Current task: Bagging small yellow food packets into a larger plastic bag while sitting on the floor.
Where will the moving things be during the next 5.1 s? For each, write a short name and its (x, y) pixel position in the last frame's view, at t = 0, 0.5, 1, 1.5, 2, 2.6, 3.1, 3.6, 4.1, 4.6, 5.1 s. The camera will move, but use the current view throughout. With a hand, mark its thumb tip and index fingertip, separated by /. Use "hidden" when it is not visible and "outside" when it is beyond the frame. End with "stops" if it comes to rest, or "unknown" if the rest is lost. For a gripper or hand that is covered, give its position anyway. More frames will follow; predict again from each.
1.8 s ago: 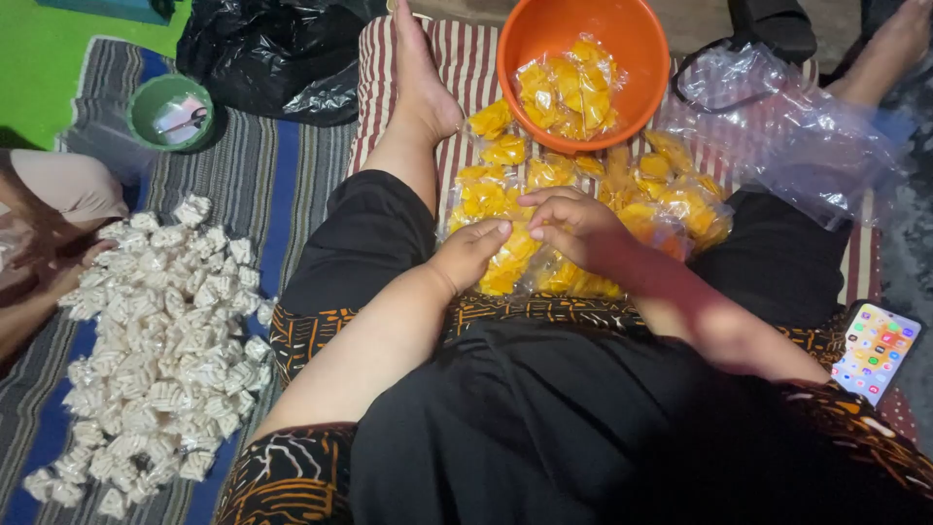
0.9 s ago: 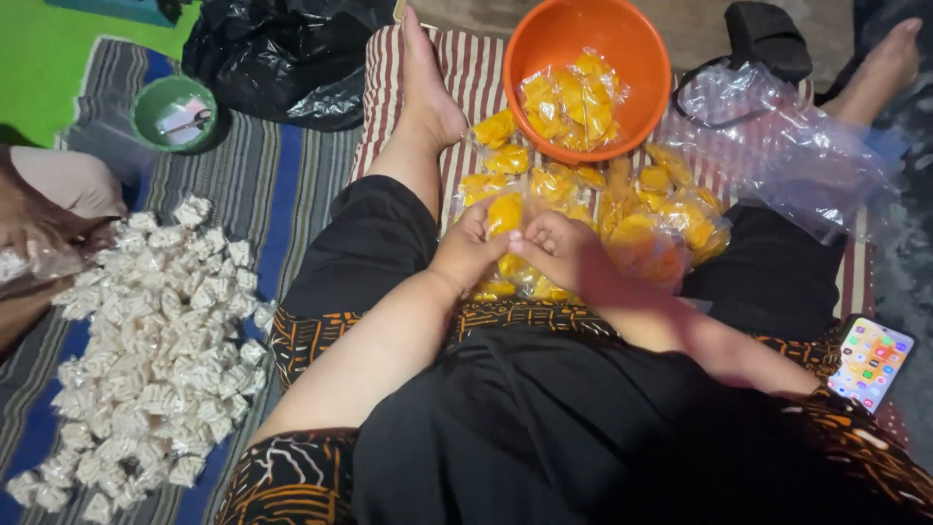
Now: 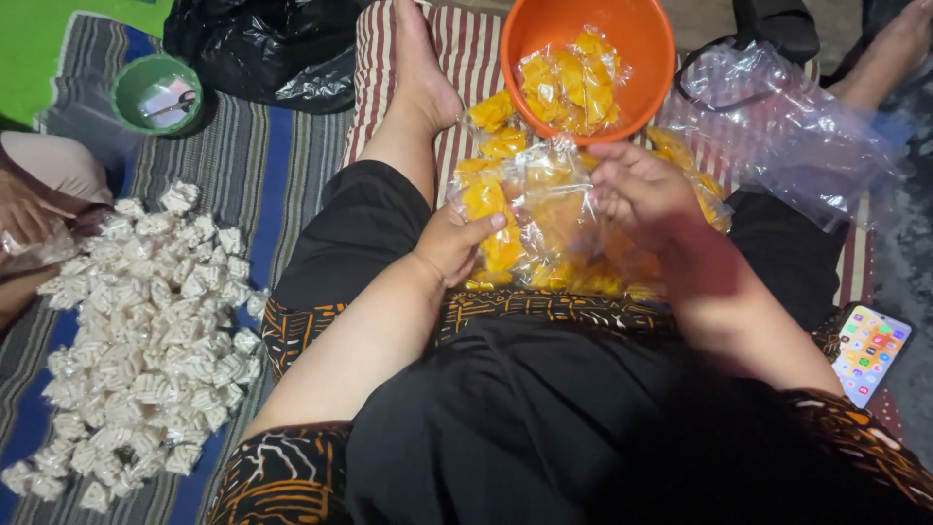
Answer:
yellow food packet in clear plastic: (493, 222) (505, 208) (526, 236) (528, 243) (528, 241) (532, 230) (533, 264) (633, 72) (577, 100) stops
yellow food packet in clear plastic: hidden hidden hidden hidden hidden hidden hidden hidden hidden (573, 197) (506, 210)
left hand: (507, 219)/(498, 188) (465, 190)/(472, 181) (494, 210)/(500, 197) (498, 215)/(504, 189) (490, 211)/(498, 184) (496, 209)/(507, 202) (512, 232)/(526, 219) (407, 175)/(407, 163) (449, 193)/(449, 174) (467, 203)/(466, 180) (494, 227)/(494, 213)
right hand: (609, 167)/(596, 149) (557, 209)/(552, 189) (561, 220)/(558, 185) (564, 233)/(546, 225) (559, 293)/(539, 228) (559, 214)/(550, 212) (543, 257)/(541, 247) (677, 77)/(679, 44) (633, 173)/(640, 184) (607, 186)/(611, 178) (546, 221)/(549, 203)

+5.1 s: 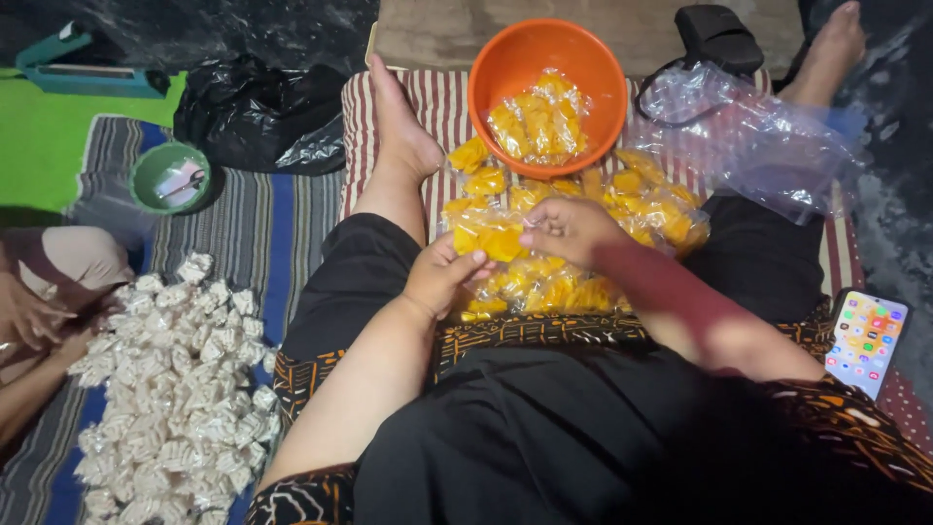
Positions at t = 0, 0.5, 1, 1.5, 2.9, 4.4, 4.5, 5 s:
yellow food packet in clear plastic: (490, 236) (497, 241) (475, 239) (509, 299) (500, 292) (469, 235) (463, 233) (466, 244)
left hand: (481, 253)/(480, 240) (484, 254)/(484, 237) (476, 247)/(479, 255) (507, 293)/(517, 268) (485, 255)/(490, 284) (477, 246)/(447, 205) (480, 242)/(458, 206) (440, 234)/(448, 211)
right hand: (528, 242)/(530, 224) (527, 246)/(522, 220) (510, 284)/(502, 258) (505, 281)/(498, 270) (503, 262)/(502, 250) (490, 272)/(492, 263) (490, 264)/(493, 258) (594, 171)/(567, 173)

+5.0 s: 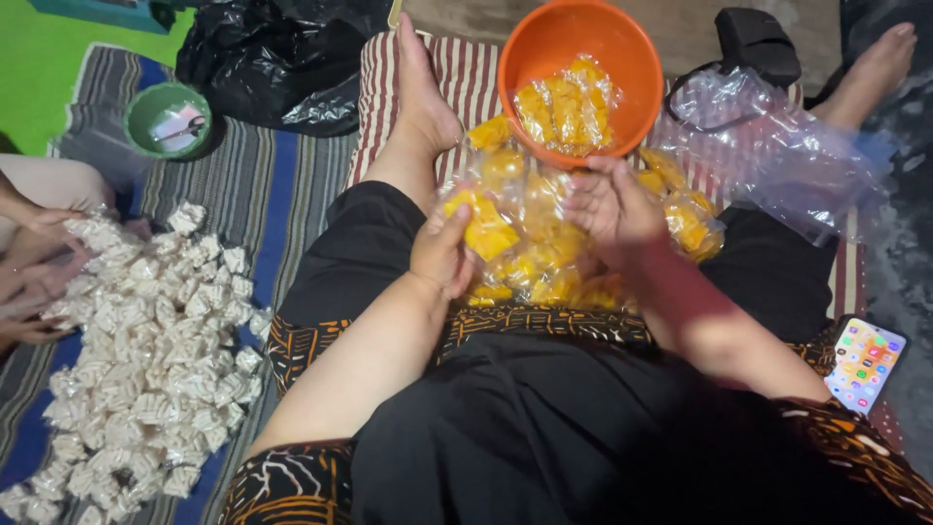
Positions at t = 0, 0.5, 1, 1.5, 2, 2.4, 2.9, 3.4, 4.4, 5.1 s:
yellow food packet in clear plastic: (483, 225) (510, 236) (519, 241) (525, 251) (524, 245) (524, 247) (525, 237) (522, 232) (520, 255) (641, 48)
left hand: (457, 211)/(467, 189) (473, 218)/(483, 197) (482, 215)/(492, 212) (497, 222)/(505, 217) (486, 221)/(500, 197) (472, 206)/(497, 197) (502, 236)/(482, 183) (498, 228)/(476, 183) (491, 225)/(493, 231) (433, 196)/(438, 182)
right hand: (624, 164)/(594, 163) (554, 229)/(541, 218) (552, 224)/(542, 205) (556, 235)/(540, 222) (560, 239)/(541, 229) (565, 244)/(541, 238) (558, 245)/(545, 185) (561, 236)/(553, 175) (541, 247)/(532, 237) (690, 51)/(681, 33)

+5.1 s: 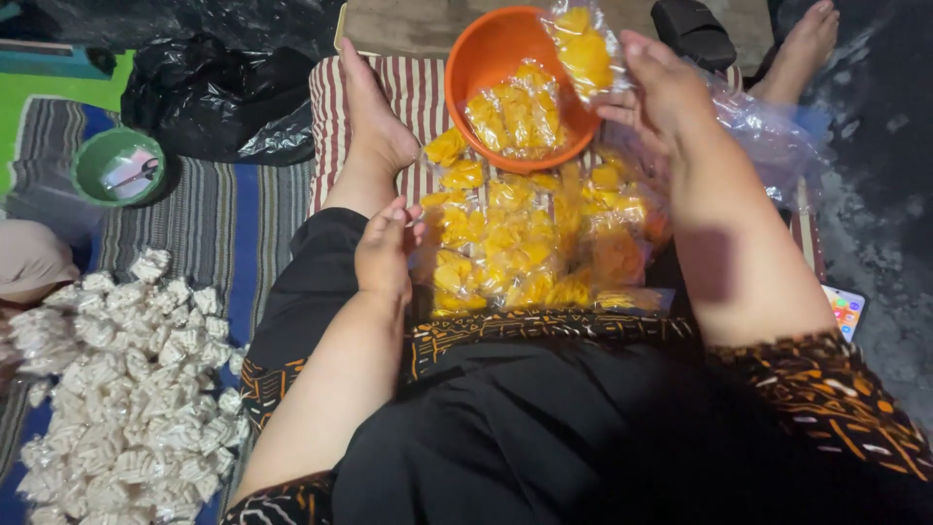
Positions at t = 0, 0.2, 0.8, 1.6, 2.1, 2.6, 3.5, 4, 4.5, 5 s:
yellow food packet in clear plastic: (585, 52) (516, 105) stops
yellow food packet in clear plastic: hidden (458, 224) (453, 221) (462, 237) (464, 239) (431, 224) (410, 238) (441, 247) (449, 232) (463, 262)
left hand: (398, 215)/(403, 201) (396, 214)/(399, 200) (402, 212)/(403, 199) (457, 233)/(463, 231) (463, 245)/(456, 220) (444, 229)/(458, 221) (426, 255)/(415, 217) (456, 285)/(449, 253) (477, 278)/(457, 219) (465, 309)/(473, 226)
right hand: (633, 51)/(623, 33) (585, 126)/(582, 110) (471, 237)/(467, 201) (488, 221)/(479, 178) (485, 218)/(485, 209) (482, 248)/(476, 197) (475, 260)/(476, 264) (470, 282)/(465, 278) (469, 278)/(461, 264) (493, 255)/(491, 235)

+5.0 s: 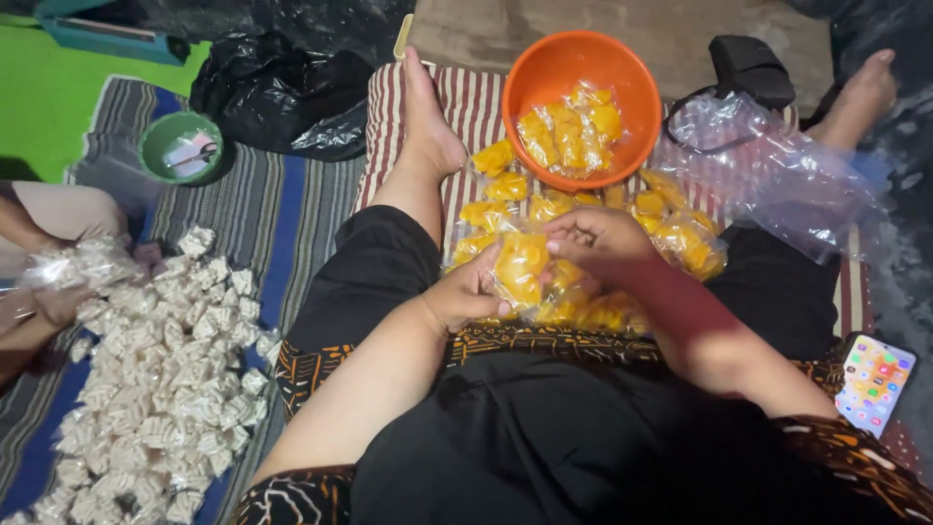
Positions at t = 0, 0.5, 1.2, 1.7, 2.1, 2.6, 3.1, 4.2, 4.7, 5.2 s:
yellow food packet in clear plastic: (520, 267) (516, 239) (505, 236) (534, 280) (527, 278) (515, 269) (516, 261) (514, 263) (513, 253) (509, 254)
left hand: (514, 313)/(528, 234) (490, 259)/(490, 212) (507, 266)/(486, 215) (506, 294)/(521, 257) (497, 284)/(514, 249) (493, 248)/(502, 235) (475, 244)/(484, 244) (499, 269)/(488, 215) (504, 275)/(484, 206) (494, 268)/(479, 223)
right hand: (546, 263)/(545, 244) (557, 254)/(557, 233) (513, 267)/(514, 260) (553, 231)/(550, 219) (606, 172)/(575, 164) (543, 262)/(536, 232) (553, 238)/(542, 220) (563, 251)/(543, 247) (549, 268)/(536, 227) (527, 289)/(504, 240)

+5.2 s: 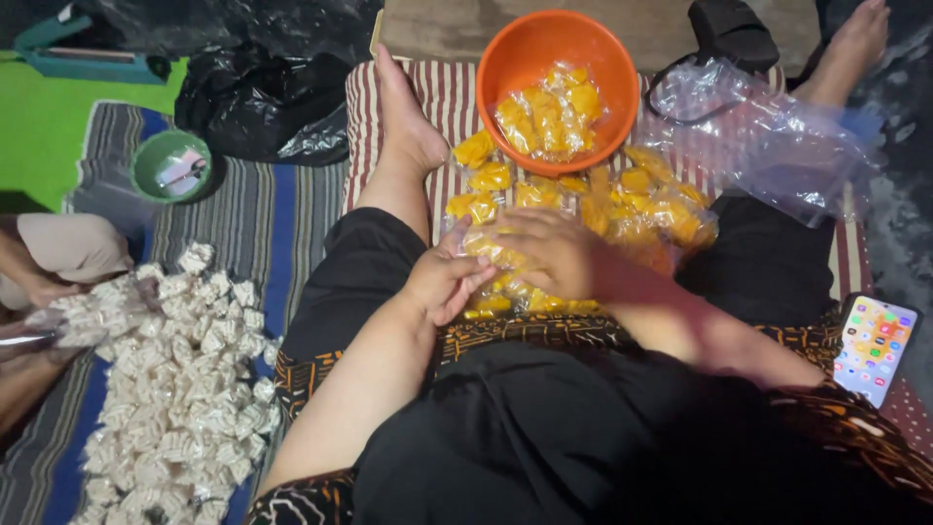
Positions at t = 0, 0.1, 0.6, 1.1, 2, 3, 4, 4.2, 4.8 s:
yellow food packet in clear plastic: (496, 248) (500, 253) (506, 270) (577, 182) (557, 125) stops
yellow food packet in clear plastic: hidden hidden hidden hidden (599, 221) (494, 246) (510, 267) (515, 285) (523, 297)
left hand: (481, 263)/(465, 219) (466, 247)/(461, 225) (478, 245)/(478, 239) (358, 224)/(366, 225) (434, 228)/(431, 211) (453, 241)/(476, 233) (496, 264)/(496, 223) (501, 275)/(507, 257) (506, 295)/(486, 289)
right hand: (514, 282)/(486, 235) (520, 267)/(498, 237) (534, 264)/(522, 255) (605, 179)/(593, 162) (628, 204)/(613, 187) (519, 276)/(506, 279) (529, 254)/(521, 233) (529, 265)/(518, 246) (528, 274)/(518, 262)

